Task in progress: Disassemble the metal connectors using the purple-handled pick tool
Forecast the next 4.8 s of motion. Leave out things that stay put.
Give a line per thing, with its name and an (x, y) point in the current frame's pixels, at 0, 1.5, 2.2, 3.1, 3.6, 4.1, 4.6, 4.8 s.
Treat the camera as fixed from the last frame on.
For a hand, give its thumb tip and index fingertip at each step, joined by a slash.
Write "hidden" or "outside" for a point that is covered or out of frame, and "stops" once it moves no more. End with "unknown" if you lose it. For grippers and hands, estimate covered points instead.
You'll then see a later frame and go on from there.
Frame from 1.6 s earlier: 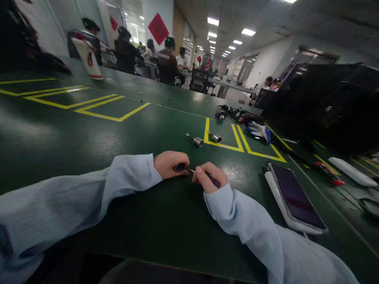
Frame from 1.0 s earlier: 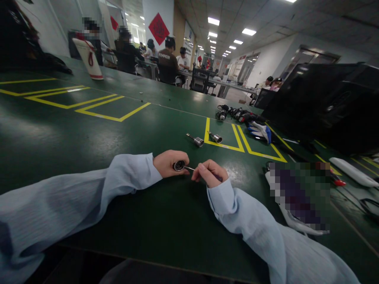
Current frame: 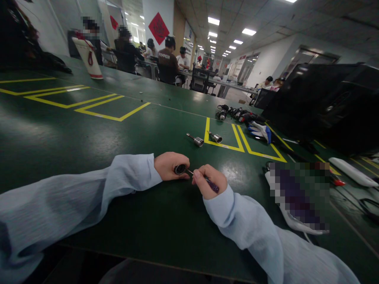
purple-handled pick tool: (203, 180) (200, 169) (200, 170) (201, 169) (206, 173) (206, 171) (214, 162) (215, 162)
cylindrical metal connector: (180, 169) (178, 165) (179, 164) (179, 168) (178, 164) (163, 127) (195, 120) (198, 122)
left hand: (190, 177)/(184, 173) (190, 174)/(184, 169) (189, 170)/(184, 167) (189, 178)/(184, 173) (191, 174)/(185, 169) (177, 128)/(169, 127) (198, 126)/(198, 120) (201, 128)/(201, 124)
right hand: (195, 172)/(195, 183) (202, 161)/(200, 171) (201, 163)/(198, 171) (203, 160)/(203, 170) (205, 166)/(202, 175) (204, 169)/(201, 173) (210, 158)/(208, 163) (211, 158)/(208, 162)

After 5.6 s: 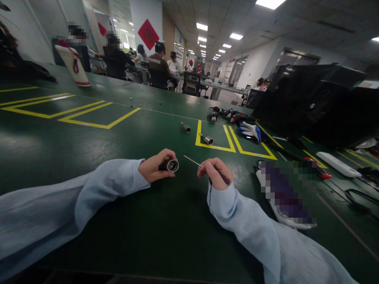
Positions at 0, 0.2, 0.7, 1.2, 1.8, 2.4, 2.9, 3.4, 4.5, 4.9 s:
purple-handled pick tool: (206, 169) (199, 184) (194, 183) (193, 187) (193, 182) (190, 181) (193, 184) (189, 180) (190, 180) (191, 182)
cylindrical metal connector: (171, 166) (164, 173) (165, 175) (166, 176) (165, 174) stops
left hand: (173, 175)/(175, 161) (172, 186)/(173, 174) (178, 183)/(172, 180) (177, 182)/(171, 180) stops
right hand: (206, 164)/(203, 172) (198, 176)/(194, 189) (188, 173)/(186, 187) (186, 177)/(184, 191) (189, 173)/(186, 185) (189, 172)/(186, 184) (185, 175)/(183, 188) (190, 172)/(186, 182) (191, 171)/(187, 181) (187, 174)/(183, 184)

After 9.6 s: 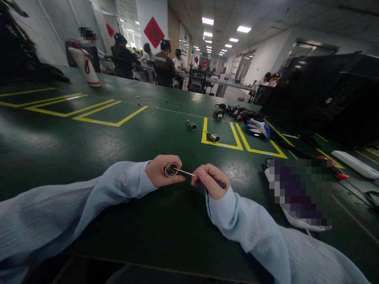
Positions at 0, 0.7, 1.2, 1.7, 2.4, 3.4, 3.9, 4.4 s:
purple-handled pick tool: (202, 177) (197, 174) (199, 179) (195, 177) (194, 180) (193, 180) (198, 181) (200, 183)
cylindrical metal connector: (171, 170) (172, 172) (172, 174) (170, 176) (169, 179) (169, 179) (170, 172) (171, 171)
left hand: (184, 179)/(178, 175) (184, 182)/(178, 177) (184, 183)/(178, 177) (183, 182)/(177, 182) (181, 185)/(174, 186) (178, 187)/(174, 188) (183, 181)/(176, 178) (182, 178)/(177, 176)
right hand: (199, 169)/(196, 181) (197, 164)/(195, 177) (192, 170)/(191, 184) (195, 166)/(194, 179) (194, 168)/(193, 183) (193, 168)/(192, 181) (193, 173)/(190, 187) (194, 175)/(191, 189)

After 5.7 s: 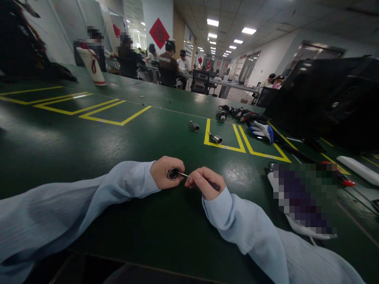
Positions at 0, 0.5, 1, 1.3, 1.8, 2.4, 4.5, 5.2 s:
purple-handled pick tool: (200, 181) (199, 157) (197, 156) (205, 154) (208, 155) (204, 157) (234, 143) (179, 182)
cylindrical metal connector: (173, 174) (181, 155) (182, 154) (183, 154) (183, 156) (181, 158) (231, 141) (236, 142)
left hand: (182, 178)/(180, 178) (188, 159)/(187, 160) (190, 158)/(186, 157) (193, 164)/(187, 156) (191, 167)/(188, 158) (186, 166)/(189, 157) (190, 161)/(191, 146) (183, 137)/(183, 132)
right hand: (194, 172)/(190, 183) (200, 149)/(198, 159) (200, 145)/(199, 155) (206, 141)/(208, 155) (200, 156)/(203, 157) (199, 163)/(198, 162) (234, 142)/(239, 142) (173, 189)/(173, 184)

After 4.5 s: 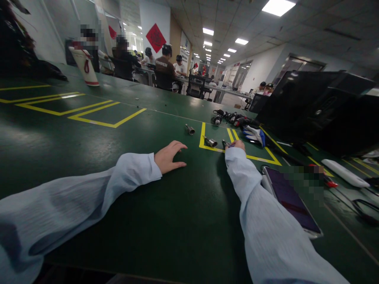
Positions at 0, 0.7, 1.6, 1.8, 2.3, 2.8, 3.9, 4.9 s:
purple-handled pick tool: (229, 147) (175, 187) (182, 208) (180, 221) (208, 183) (214, 174) (213, 175) (196, 186)
cylindrical metal connector: (190, 129) (190, 129) (190, 161) (188, 170) (190, 169) (188, 171) (183, 163) (180, 166)
left hand: (186, 165)/(187, 150) (179, 140)/(179, 136) (191, 164)/(196, 158) (186, 177)/(195, 171) (183, 178)/(194, 177) (181, 174)/(192, 174) (183, 168)/(185, 156) (183, 167)/(183, 160)
right hand: (229, 146)/(233, 146) (168, 193)/(168, 188) (171, 208)/(173, 204) (171, 230)/(173, 226) (198, 182)/(196, 180) (208, 166)/(202, 169) (205, 168)/(200, 177) (189, 182)/(186, 185)

